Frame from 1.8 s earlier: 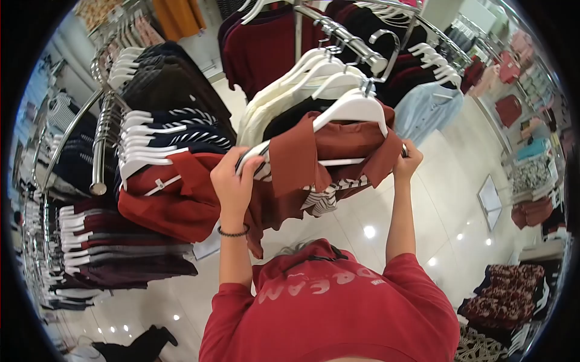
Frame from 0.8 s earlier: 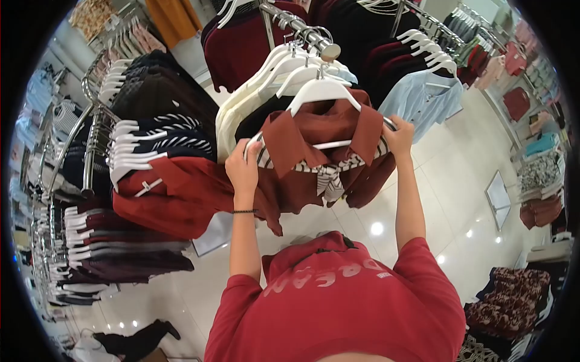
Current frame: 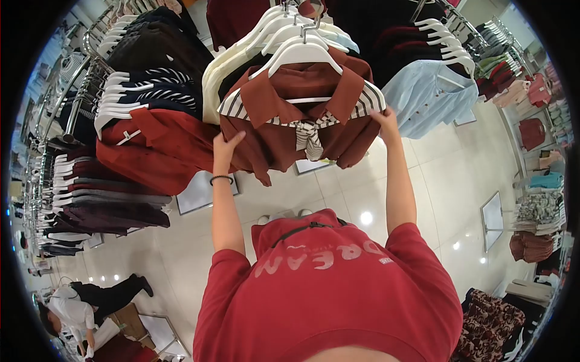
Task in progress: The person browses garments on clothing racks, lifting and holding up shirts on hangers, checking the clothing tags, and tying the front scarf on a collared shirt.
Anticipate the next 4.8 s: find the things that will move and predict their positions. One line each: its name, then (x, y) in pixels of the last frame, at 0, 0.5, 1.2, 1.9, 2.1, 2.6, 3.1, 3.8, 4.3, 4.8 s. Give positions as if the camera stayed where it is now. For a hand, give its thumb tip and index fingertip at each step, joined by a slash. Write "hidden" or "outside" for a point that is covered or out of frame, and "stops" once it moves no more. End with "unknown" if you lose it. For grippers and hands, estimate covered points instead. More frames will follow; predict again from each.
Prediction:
left hand: (243, 133)/(241, 129) (246, 163)/(244, 163) (248, 164)/(239, 165) (296, 176)/(293, 173) (305, 153)/(301, 145) (333, 150)/(328, 138) (290, 155)/(285, 138) (298, 160)/(291, 155) stops
right hand: (368, 109)/(369, 103) (342, 170)/(345, 163) (322, 153)/(339, 143) (338, 109)/(336, 107) (333, 117)/(337, 107) (297, 156)/(298, 150) (296, 142)/(298, 139) (302, 169)/(300, 156) (300, 166)/(302, 157) (298, 161)/(300, 162)

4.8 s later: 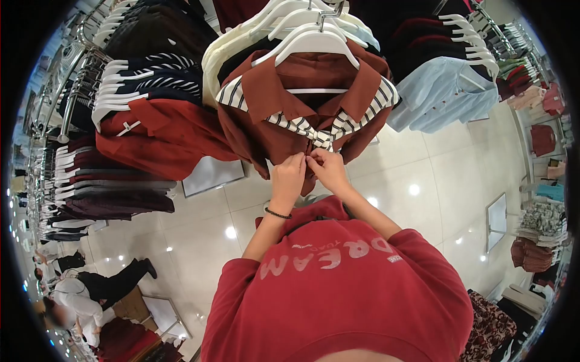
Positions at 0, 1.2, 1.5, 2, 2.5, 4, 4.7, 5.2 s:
rust collared shirt with striped scarf on white hanger: (306, 124) (305, 122) (309, 122) (311, 120) (310, 120) (308, 116) stops
left hand: (304, 158)/(301, 153) (303, 154)/(301, 152) (306, 151)/(303, 148) (312, 151)/(306, 149) (311, 145)/(309, 147) (299, 162)/(293, 159) (309, 162)/(302, 157) (303, 154)/(299, 159)
right hand: (308, 158)/(310, 158) (311, 158)/(312, 153) (313, 157)/(312, 152) (314, 157)/(316, 155) (316, 157)/(317, 155) (318, 134)/(317, 134) (315, 137)/(315, 139) (319, 130)/(320, 134)

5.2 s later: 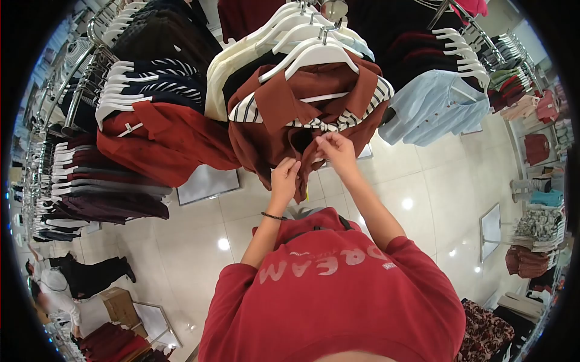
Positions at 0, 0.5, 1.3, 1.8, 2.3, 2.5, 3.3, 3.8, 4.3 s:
left hand: (300, 163)/(296, 167) (302, 163)/(299, 162) (299, 160)/(296, 161) (303, 159)/(305, 161) (299, 155)/(303, 154) (304, 158)/(305, 159) (274, 150)/(276, 148) (284, 148)/(291, 151) (302, 161)/(294, 159)
right hand: (317, 140)/(318, 144) (305, 168)/(311, 167) (308, 161)/(314, 161) (310, 159)/(311, 159) (309, 158)/(310, 157) (309, 161)/(311, 159) (317, 161)/(319, 159) (303, 177)/(305, 169) (305, 177)/(313, 174)

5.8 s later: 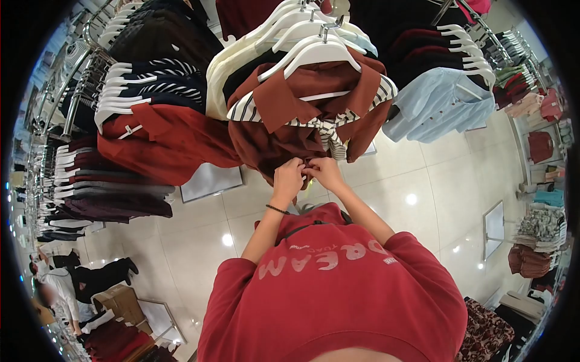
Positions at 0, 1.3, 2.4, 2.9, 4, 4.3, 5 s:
left hand: (302, 165)/(300, 164) (299, 166)/(300, 165) (304, 167)/(304, 166) (301, 167)/(300, 166) (258, 115)/(243, 92) (253, 113)/(242, 93) (249, 110)/(244, 100)
right hand: (304, 170)/(310, 167) (308, 170)/(310, 169) (313, 173)/(315, 170) (314, 174)/(316, 172) (378, 94)/(396, 78) (333, 138)/(345, 124) (338, 130)/(341, 122)

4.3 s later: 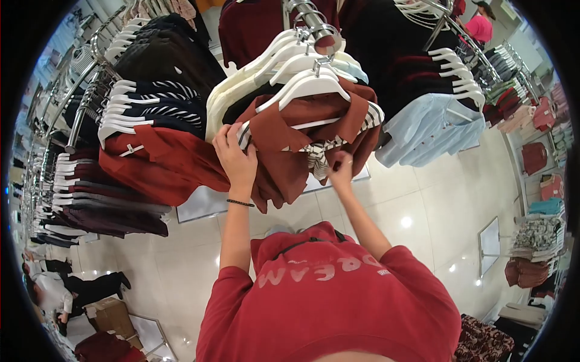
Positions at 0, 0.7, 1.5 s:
left hand: (251, 143)/(241, 124) (247, 140)/(242, 131) (239, 149)/(234, 143)
right hand: (326, 166)/(338, 153) (330, 160)/(333, 151) (370, 125)/(373, 118)

